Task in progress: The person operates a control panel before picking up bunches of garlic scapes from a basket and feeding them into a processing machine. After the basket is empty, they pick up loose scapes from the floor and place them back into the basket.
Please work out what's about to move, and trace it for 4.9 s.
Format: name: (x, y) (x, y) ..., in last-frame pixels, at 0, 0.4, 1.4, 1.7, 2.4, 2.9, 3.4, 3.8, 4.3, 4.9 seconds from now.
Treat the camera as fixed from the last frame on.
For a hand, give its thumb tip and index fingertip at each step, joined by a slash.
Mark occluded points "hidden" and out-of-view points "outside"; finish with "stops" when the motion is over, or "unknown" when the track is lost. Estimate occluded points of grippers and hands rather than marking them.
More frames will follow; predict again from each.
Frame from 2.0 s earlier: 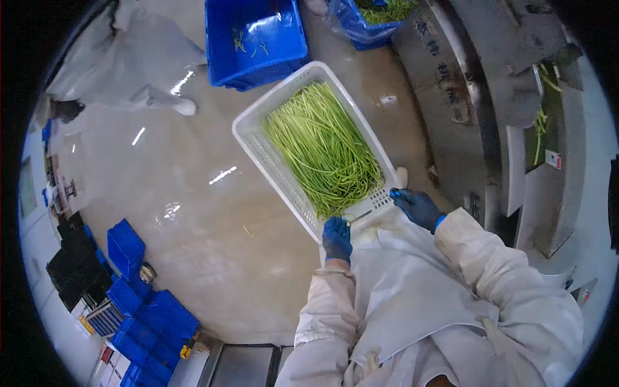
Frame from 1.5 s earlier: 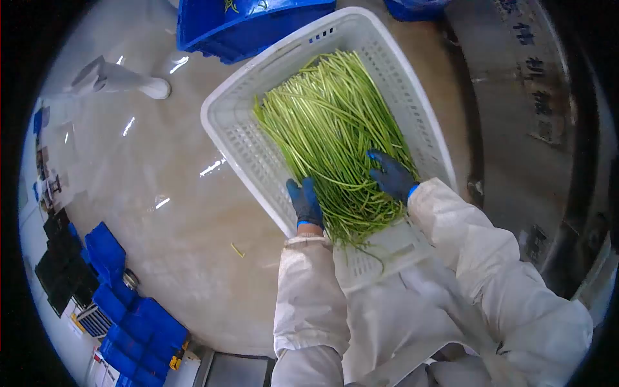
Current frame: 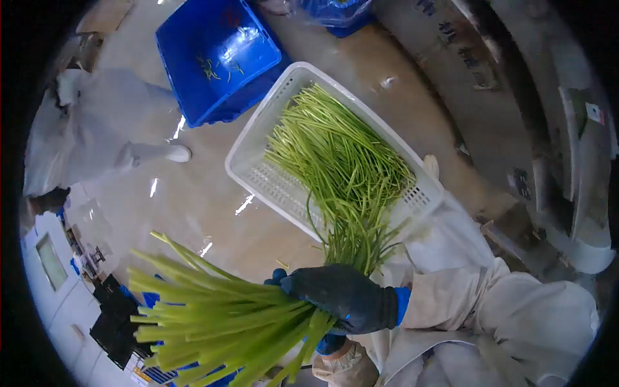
bunch of garlic scapes: (285, 305) (291, 332) outside (445, 267) (559, 128) (550, 129) (526, 105) (517, 86) (515, 81) (497, 64)
left hand: (291, 300)/(284, 273) (297, 359)/(291, 319) unknown
right hand: (311, 327)/(291, 287) outside/(298, 360) unknown

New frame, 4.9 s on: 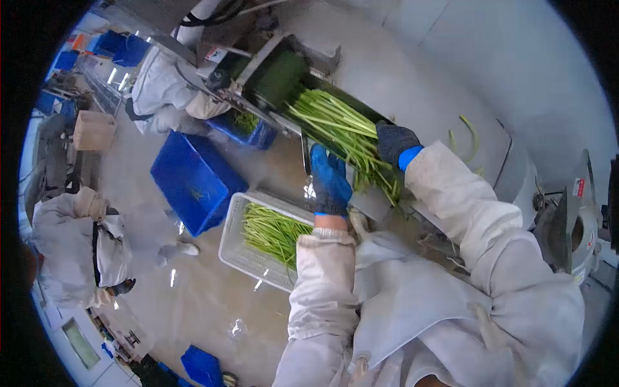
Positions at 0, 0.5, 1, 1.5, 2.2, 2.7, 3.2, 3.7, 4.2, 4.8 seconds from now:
bunch of garlic scapes: (348, 135) (350, 155) (314, 126) stops
bunch of garlic scapes: hidden hidden hidden hidden hidden (275, 228) (270, 253) (235, 315) (176, 350) (374, 109)
few loose garlic scapes: hidden hidden (338, 200) (345, 185) (310, 190) hidden hidden hidden hidden hidden
left hand: (317, 145)/(327, 134) (263, 235)/(268, 219) (282, 280)/(284, 273) (286, 273)/(286, 268) (271, 263)/(273, 256) (264, 237)/(267, 234) (282, 256)/(284, 252) (234, 315)/(235, 304) (179, 366)/(163, 340) (339, 81)/(386, 64)
right hand: (376, 141)/(380, 131) (371, 152)/(368, 119) (349, 229)/(352, 217) (347, 201)/(349, 199) (310, 205)/(309, 199) (274, 212)/(277, 201) (269, 256)/(265, 243) (232, 321)/(222, 308) (184, 368)/(166, 339) (354, 94)/(357, 79)

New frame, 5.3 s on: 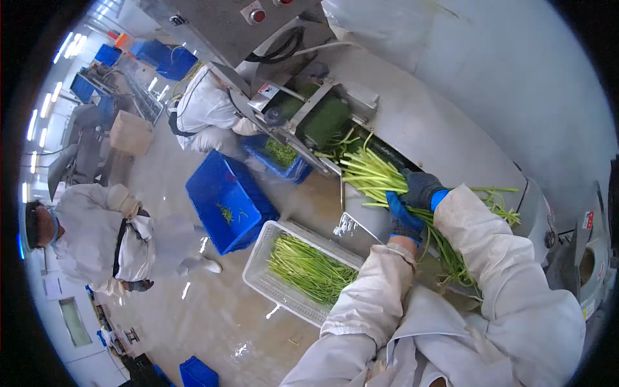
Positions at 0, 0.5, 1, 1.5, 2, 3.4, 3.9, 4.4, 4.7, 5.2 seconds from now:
bunch of garlic scapes: (406, 193) (399, 182) (398, 198) (392, 206) (389, 203) (388, 187) (386, 193) (389, 191) (389, 182) (358, 194)
left hand: (389, 187)/(411, 175) (369, 164)/(383, 155) (359, 173)/(363, 163) (346, 251)/(344, 242) (416, 274)/(418, 261) (392, 214)/(393, 202) (393, 231)/(398, 221) (398, 208)/(409, 200) (400, 192)/(407, 184) (263, 282)/(267, 274)
right hand: (395, 196)/(405, 177) (405, 186)/(409, 164) (410, 192)/(411, 171) (393, 181)/(396, 162) (377, 170)/(383, 154) (411, 180)/(415, 160) (387, 186)/(390, 161) (410, 224)/(416, 203) (422, 203)/(420, 179) (351, 262)/(340, 253)

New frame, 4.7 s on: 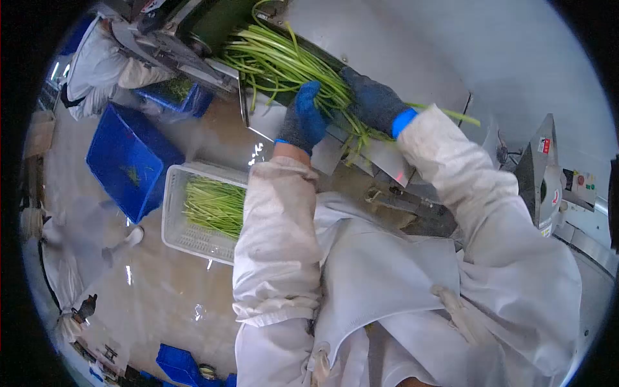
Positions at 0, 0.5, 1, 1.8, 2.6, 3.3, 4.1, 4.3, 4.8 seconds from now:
bunch of garlic scapes: (305, 77) (263, 92) (263, 92) (263, 92) (263, 92) (263, 92) (263, 92) (263, 92) hidden
bunch of garlic scapes: hidden hidden (223, 199) (214, 206) (154, 340) (394, 78) (343, 96) (338, 92) (339, 107)
left hand: (320, 90)/(329, 82) (177, 241)/(179, 229) (226, 218)/(220, 214) (221, 217)/(221, 211) (154, 363)/(140, 320) (382, 93)/(417, 65) (318, 88)/(341, 77) (276, 69)/(298, 58) (254, 89)/(263, 81)
right hand: (350, 103)/(346, 75) (267, 188)/(250, 179) (228, 189)/(230, 174) (226, 221)/(220, 206) (177, 353)/(150, 326) (434, 139)/(421, 77) (364, 111)/(361, 90) (373, 110)/(375, 89) (379, 112)/(383, 91)

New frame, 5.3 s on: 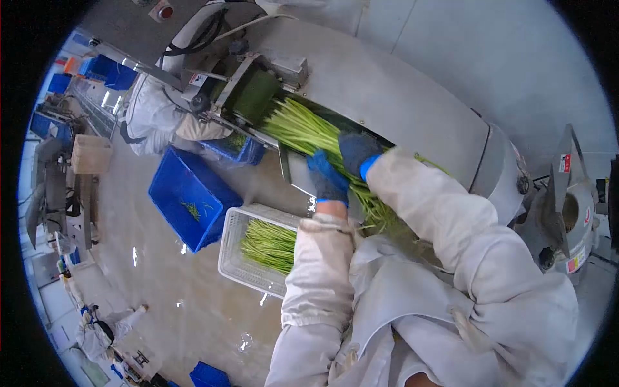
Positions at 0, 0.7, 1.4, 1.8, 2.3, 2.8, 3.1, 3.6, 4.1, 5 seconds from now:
bunch of garlic scapes: (329, 150) (384, 127) (472, 120) (400, 139) (400, 139) (339, 144) (349, 154) (345, 152) (329, 141) (327, 150)
left hand: (330, 150)/(325, 140) (313, 196)/(315, 184) (357, 201)/(361, 191) (384, 240)/(383, 227) (397, 211)/(394, 199) (329, 172)/(345, 166) (351, 191)/(353, 185) (390, 194)/(385, 181) (330, 153)/(345, 143) (274, 290)/(276, 283)
right hand: (348, 151)/(346, 144) (385, 144)/(385, 124) (456, 130)/(450, 110) (391, 155)/(387, 135) (394, 159)/(385, 135) (346, 168)/(352, 148) (393, 180)/(389, 156) (374, 162)/(374, 161) (352, 162)/(350, 140) (361, 162)/(345, 155)

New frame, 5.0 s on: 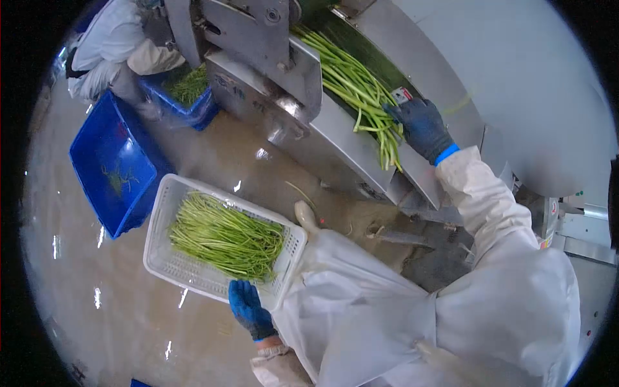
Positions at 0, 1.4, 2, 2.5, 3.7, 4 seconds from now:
bunch of garlic scapes: hidden hidden (216, 235) (206, 229) hidden (522, 99)
single loose garlic scape: (303, 195) (298, 189) (219, 213) (213, 190) hidden hidden
left hand: (233, 293)/(233, 282) (210, 254)/(209, 247) (204, 256)/(201, 258) (205, 233)/(203, 237) outside (523, 87)/(519, 86)
right hand: (402, 115)/(384, 101) (307, 193)/(310, 190) (224, 223)/(225, 221) (209, 214)/(212, 204) unknown

